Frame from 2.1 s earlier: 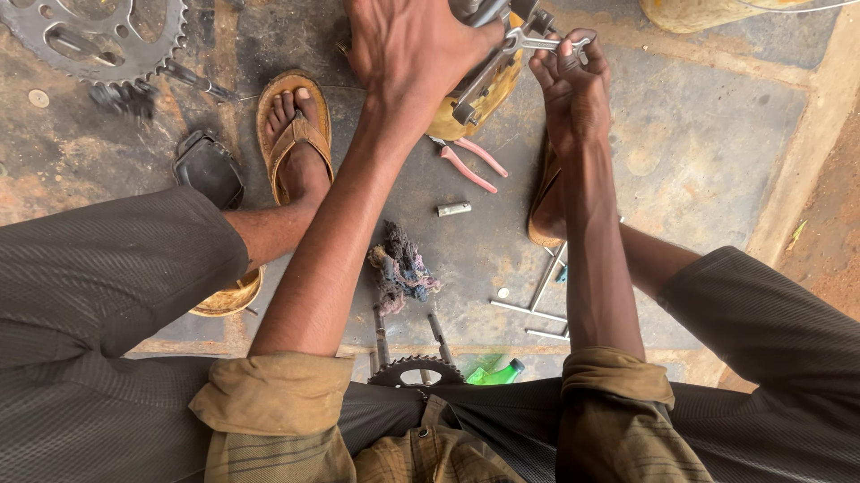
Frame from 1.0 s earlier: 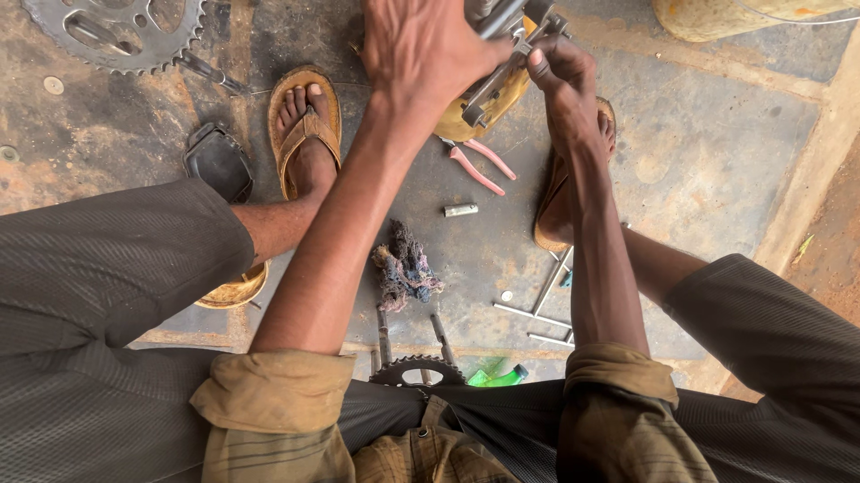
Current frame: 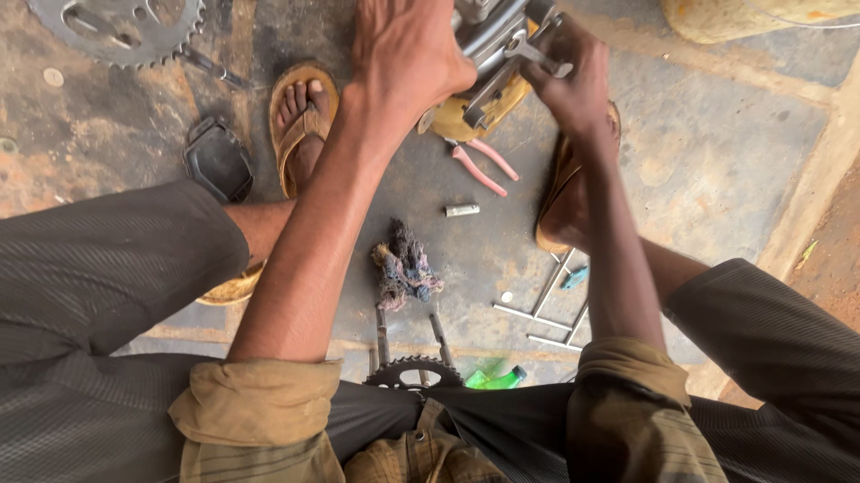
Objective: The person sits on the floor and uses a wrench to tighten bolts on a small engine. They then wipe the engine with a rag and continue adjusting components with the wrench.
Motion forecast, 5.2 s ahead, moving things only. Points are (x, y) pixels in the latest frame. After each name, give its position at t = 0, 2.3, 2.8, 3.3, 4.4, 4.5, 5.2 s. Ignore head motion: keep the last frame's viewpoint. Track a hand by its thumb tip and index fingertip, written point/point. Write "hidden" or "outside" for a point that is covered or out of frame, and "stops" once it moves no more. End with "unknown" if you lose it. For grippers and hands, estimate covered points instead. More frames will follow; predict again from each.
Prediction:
small silver wrench: (539, 56) (525, 64) (527, 65) (545, 74) (568, 42) stops
small engine with red cover and brass pump: (473, 38) hidden hidden (478, 48) (455, 40) stops
right hand: (522, 54)/(532, 35) (534, 58)/outside (540, 68)/(530, 77) (560, 101)/(550, 78) (586, 48)/(576, 27) (589, 50)/(580, 31) (588, 59)/(575, 29)

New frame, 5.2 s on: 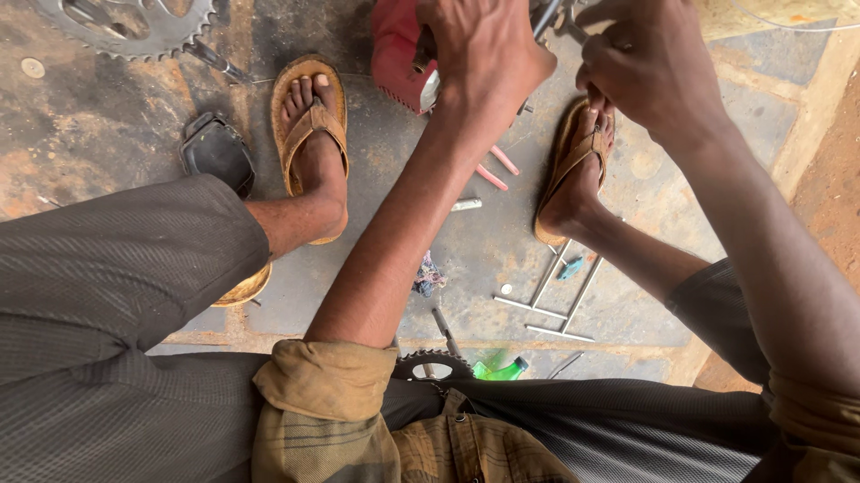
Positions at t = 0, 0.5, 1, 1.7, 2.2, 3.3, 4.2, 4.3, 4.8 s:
small silver wrench: (575, 31) (569, 38) (563, 55) (572, 58) (572, 57) (585, 49) (580, 49) (585, 46) (612, 31)
small engine with red cover and brass pump: (460, 27) (461, 32) (486, 19) (540, 1) (542, 1) outside outside outside outside
left hand: (512, 44)/(507, 15) (523, 42)/(511, 2) (524, 63)/outside (552, 69)/outside (581, 51)/outside (583, 39)/outside (589, 36)/outside (590, 36)/outside (578, 38)/outside
right hand: (596, 50)/(582, 21) (586, 52)/(574, 27) (570, 87)/(565, 66) (547, 75)/(544, 99) (550, 71)/(539, 97) (561, 65)/(557, 64) (573, 50)/(583, 46) (584, 45)/(591, 45) (616, 29)/(625, 22)

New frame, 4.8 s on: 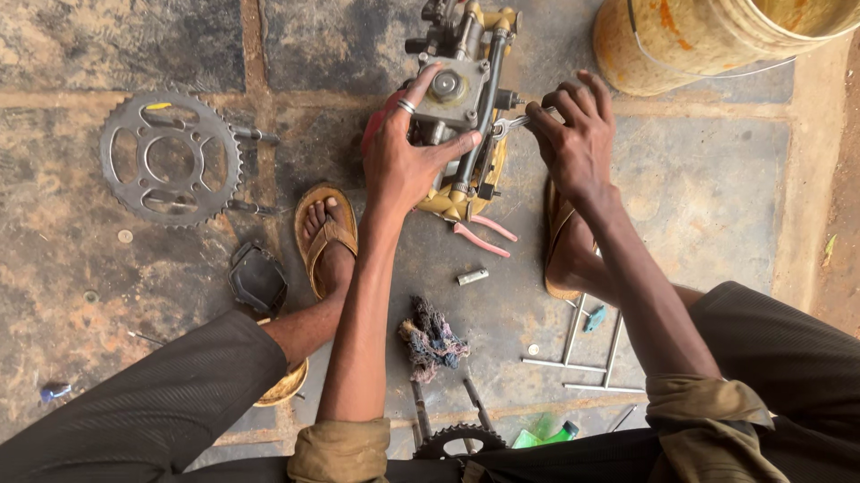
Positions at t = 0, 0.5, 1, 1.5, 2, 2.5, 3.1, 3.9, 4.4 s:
small silver wrench: (521, 119) (532, 132) (523, 142) (515, 137) (512, 135) (507, 135) (506, 143) (502, 148) (499, 150)
right hand: (524, 117)/(529, 111) (544, 138)/(539, 131) (528, 145)/(524, 140) (527, 140)/(519, 131) (524, 141)/(514, 128) (518, 142)/(511, 133) (515, 147)/(510, 136) (510, 161)/(513, 145) (494, 193)/(504, 153)

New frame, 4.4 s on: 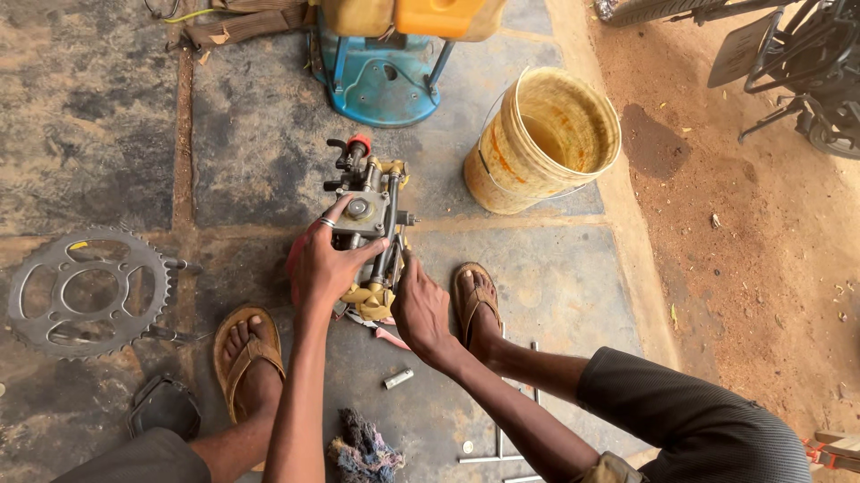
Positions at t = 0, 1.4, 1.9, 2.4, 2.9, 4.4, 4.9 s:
small silver wrench: (407, 252) (411, 238) (414, 214) (415, 221) (397, 218) (413, 252) (417, 229)
right hand: (409, 287)/(411, 254) (405, 235)/(402, 230) (420, 205)/(421, 198) (440, 208)/(434, 201) (408, 199)/(408, 203) (412, 257)/(411, 251) (430, 217)/(431, 206)

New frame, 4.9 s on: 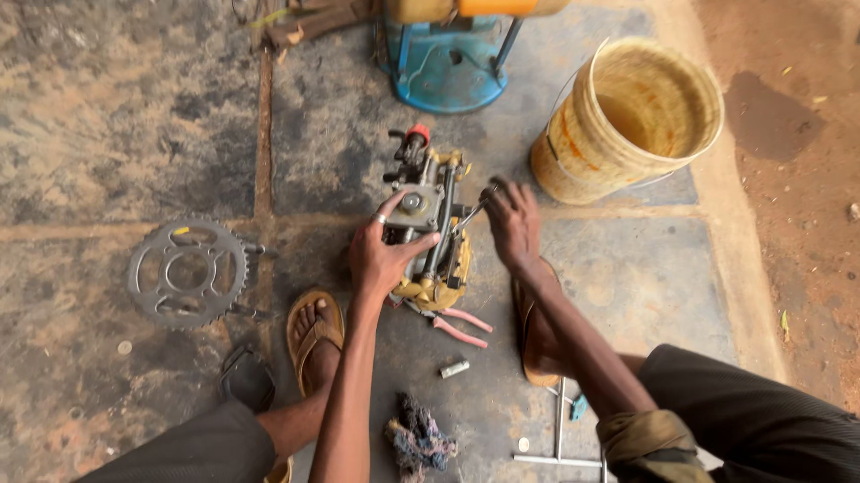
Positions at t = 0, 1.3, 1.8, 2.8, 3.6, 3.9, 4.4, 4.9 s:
small silver wrench: (470, 215) (452, 241) (450, 239) (460, 201) (446, 229) (438, 229) (435, 240) (427, 235)
small engine with red cover and brass pump: (415, 227) (406, 216) stops
left hand: (438, 237)/(407, 191) (433, 227)/(403, 177) stops
right hand: (484, 202)/(485, 191) (471, 257)/(480, 249) (466, 253)/(470, 247) (479, 196)/(486, 186) (481, 221)/(480, 223) (478, 216)/(477, 220) (472, 231)/(476, 240) (469, 226)/(473, 231)

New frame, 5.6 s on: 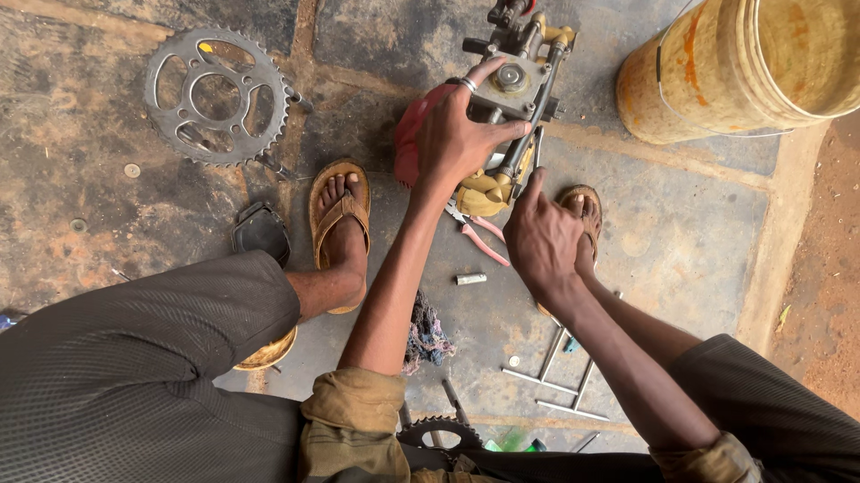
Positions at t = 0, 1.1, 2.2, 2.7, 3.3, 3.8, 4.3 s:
small silver wrench: (537, 156) (562, 105) (581, 153) (577, 162) (556, 161) stops
small engine with red cover and brass pump: (486, 110) (490, 101) (486, 114) (487, 116) (522, 103) (517, 131) (527, 87)
left hand: (525, 132)/(502, 60) (526, 129)/(503, 54) (523, 136)/(499, 62) (510, 141)/(487, 74) (529, 139)/(514, 65) (507, 164)/(493, 115) (531, 137)/(511, 66)
right hand: (529, 210)/(543, 171) (592, 68)/(592, 75) (562, 162)/(562, 161) (570, 175)/(555, 173) (565, 146)/(562, 144) unknown

